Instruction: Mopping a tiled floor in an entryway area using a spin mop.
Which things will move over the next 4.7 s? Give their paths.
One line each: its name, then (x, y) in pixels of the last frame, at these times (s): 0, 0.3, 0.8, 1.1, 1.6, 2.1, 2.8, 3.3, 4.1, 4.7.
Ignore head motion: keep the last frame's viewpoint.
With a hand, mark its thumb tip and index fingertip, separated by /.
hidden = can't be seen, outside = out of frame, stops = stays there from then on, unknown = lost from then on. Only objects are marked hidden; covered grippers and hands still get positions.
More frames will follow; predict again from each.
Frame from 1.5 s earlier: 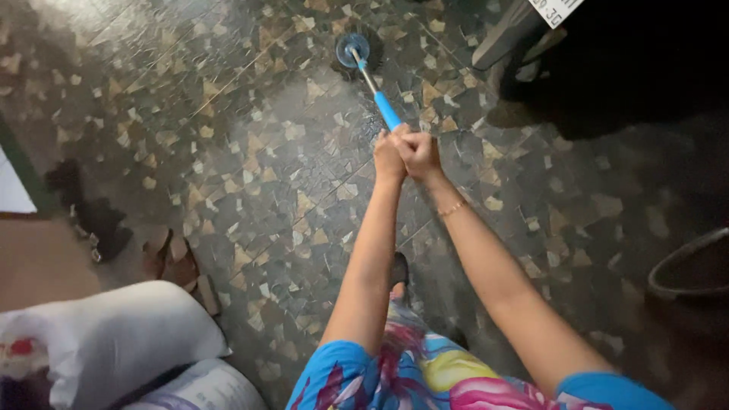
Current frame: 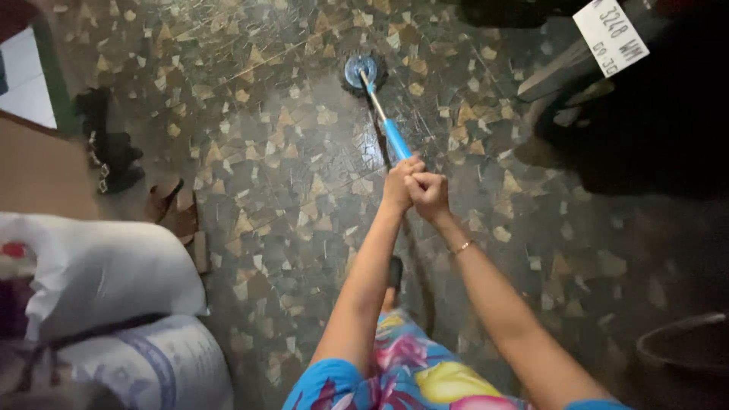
blue-handled spin mop: (382, 115) (371, 213) (342, 177) (330, 104) (314, 204) (297, 219) (260, 124) (240, 298) (206, 130) (174, 331)
left hand: (426, 174)/(425, 169) (427, 270)/(418, 272) (414, 219)/(406, 217) (385, 156)/(386, 143) (390, 235)/(389, 232) (368, 274)/(362, 271) (310, 166)/(310, 161) (310, 335)/(306, 325) (260, 168)/(259, 166) (256, 362)/(253, 361)
right hand: (408, 176)/(418, 189) (401, 299)/(415, 307) (392, 250)/(399, 256) (360, 149)/(368, 161) (367, 242)/(381, 256) (338, 336)/(351, 336) (283, 170)/(297, 182) (272, 371)/(294, 375) (231, 178)/(247, 188) outside

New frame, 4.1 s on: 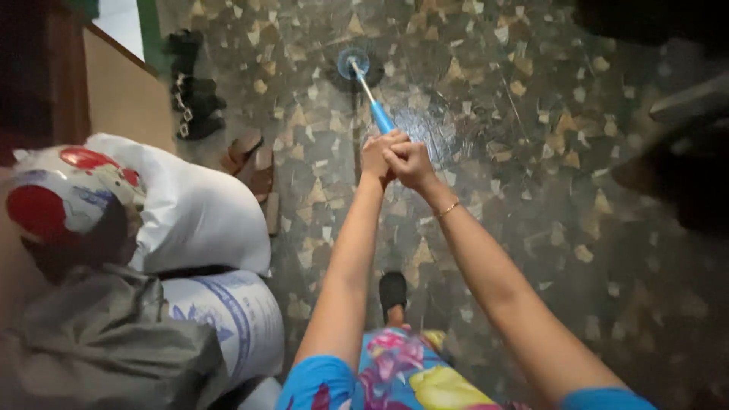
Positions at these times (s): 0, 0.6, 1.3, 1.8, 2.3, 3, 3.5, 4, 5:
blue-handled spin mop: (369, 96) (363, 295) (307, 131) (293, 219) (273, 332) (282, 175) outside outside outside
left hand: (407, 144)/(405, 142) (419, 340)/(413, 338) (352, 184)/(355, 181) (363, 256)/(360, 258) (341, 368)/(339, 364) (319, 229)/(317, 210) outside outside outside
right hand: (386, 150)/(396, 162) outside (325, 195)/(337, 204) (334, 273)/(350, 289) outside (286, 253)/(300, 260) outside outside outside

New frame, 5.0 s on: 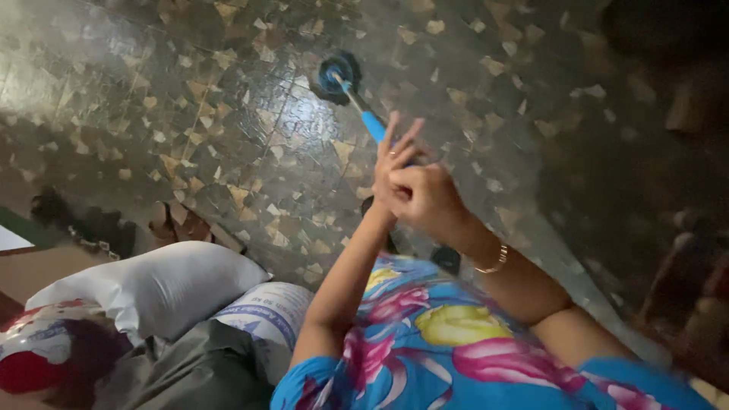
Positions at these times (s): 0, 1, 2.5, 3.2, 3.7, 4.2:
blue-handled spin mop: (359, 107) outside outside (515, 43) outside (556, 11)
left hand: (421, 158)/(423, 153) (364, 17)/(358, 3) (445, 21)/(440, 1) (538, 144)/(532, 139) outside (538, 121)/(539, 109)
right hand: (384, 188)/(408, 192) (347, 19)/(354, 28) (435, 21)/(433, 24) (534, 161)/(532, 167) outside (510, 129)/(516, 138)

